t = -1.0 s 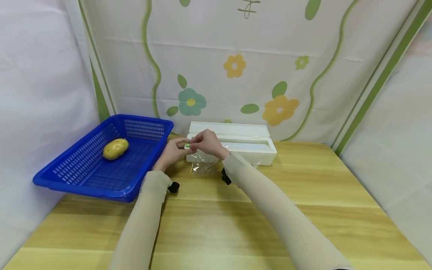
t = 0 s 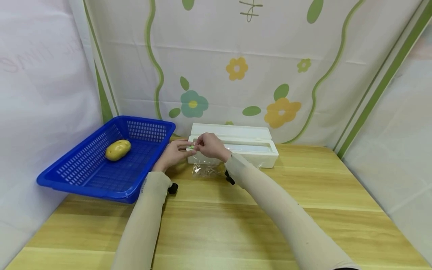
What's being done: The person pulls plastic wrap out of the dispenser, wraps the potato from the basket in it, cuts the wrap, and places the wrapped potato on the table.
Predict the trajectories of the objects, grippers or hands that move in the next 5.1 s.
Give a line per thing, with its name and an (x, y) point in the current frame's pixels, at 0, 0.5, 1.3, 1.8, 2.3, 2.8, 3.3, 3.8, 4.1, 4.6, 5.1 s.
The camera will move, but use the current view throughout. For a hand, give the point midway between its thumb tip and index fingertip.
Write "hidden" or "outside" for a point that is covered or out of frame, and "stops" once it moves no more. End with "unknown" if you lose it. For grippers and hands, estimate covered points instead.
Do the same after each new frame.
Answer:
clear plastic wrap sheet: (208, 167) (208, 167) (208, 167) (208, 167) (208, 167) (208, 167) (228, 165) (227, 164) (228, 164) (229, 167) (229, 169)
green slide cutter: (193, 147) (199, 149) (236, 149) (257, 152) (274, 153) (274, 152) hidden hidden hidden hidden (275, 152)
left hand: (194, 148) (194, 149) (195, 149) (194, 149) (194, 149) (194, 149) (196, 149) (196, 151) (197, 151) (199, 152) (199, 159)
right hand: (195, 149) (199, 149) (239, 151) (259, 151) (275, 152) (277, 153) (268, 161) (263, 164) (264, 166) (265, 167) (260, 171)

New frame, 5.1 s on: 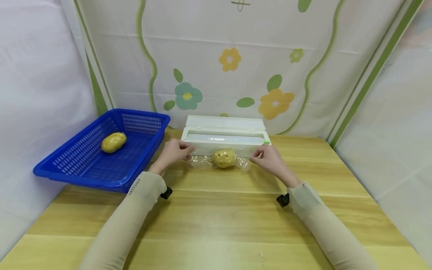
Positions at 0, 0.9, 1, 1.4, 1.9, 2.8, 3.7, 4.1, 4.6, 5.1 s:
clear plastic wrap sheet: (221, 158) (220, 158) (220, 158) (221, 159) (224, 159) (225, 159) (226, 158) (231, 163) (227, 172) (223, 177)
left hand: (193, 150) (195, 154) (195, 154) (196, 155) (197, 167) (206, 151) (220, 157) (221, 159) (221, 162) (222, 165)
right hand: (252, 160) (245, 161) (246, 162) (249, 163) (254, 163) (242, 156) (233, 153) (231, 155) (229, 161) (229, 167)

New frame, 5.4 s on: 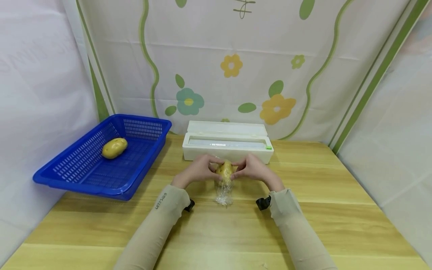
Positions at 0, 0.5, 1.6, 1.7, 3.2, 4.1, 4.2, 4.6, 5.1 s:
clear plastic wrap sheet: (225, 184) (225, 183) (225, 183) (225, 183) (225, 179) (227, 177) (227, 177) (227, 174) (226, 173)
left hand: (224, 172) (225, 172) (218, 192) (218, 197) (222, 195) (225, 183) (225, 179) (225, 175) (224, 170)
right hand: (231, 172) (231, 172) (242, 187) (239, 193) (231, 190) (230, 185) (230, 181) (231, 175) (228, 174)

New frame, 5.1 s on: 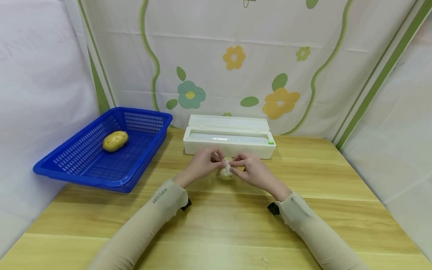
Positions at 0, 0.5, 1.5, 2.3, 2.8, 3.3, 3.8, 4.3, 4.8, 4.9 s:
yellow potato: (227, 169) (229, 168) (228, 169) (227, 169) (229, 169) (232, 169) (237, 167) (234, 167) (233, 170) (233, 170)
clear plastic wrap sheet: (227, 167) (230, 171) (228, 170) (226, 170) (228, 168) (234, 172) (238, 172) (235, 170) stops
left hand: (225, 164) (230, 173) (222, 172) (222, 171) (220, 164) (225, 170) (233, 184) (233, 179) (231, 171) (232, 172)
right hand: (229, 168) (232, 173) (231, 171) (228, 171) (236, 164) (236, 170) (240, 166) (243, 169) (238, 172) (238, 171)

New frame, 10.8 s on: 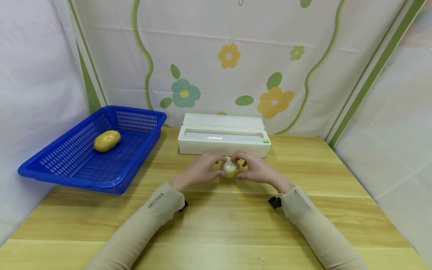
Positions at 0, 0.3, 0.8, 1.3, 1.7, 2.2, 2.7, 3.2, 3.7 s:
clear plastic wrap sheet: (230, 168) (229, 165) (226, 176) stops
left hand: (227, 169) (227, 160) (229, 173) (228, 172) (226, 176) (225, 180) (223, 184) (223, 184) (227, 184)

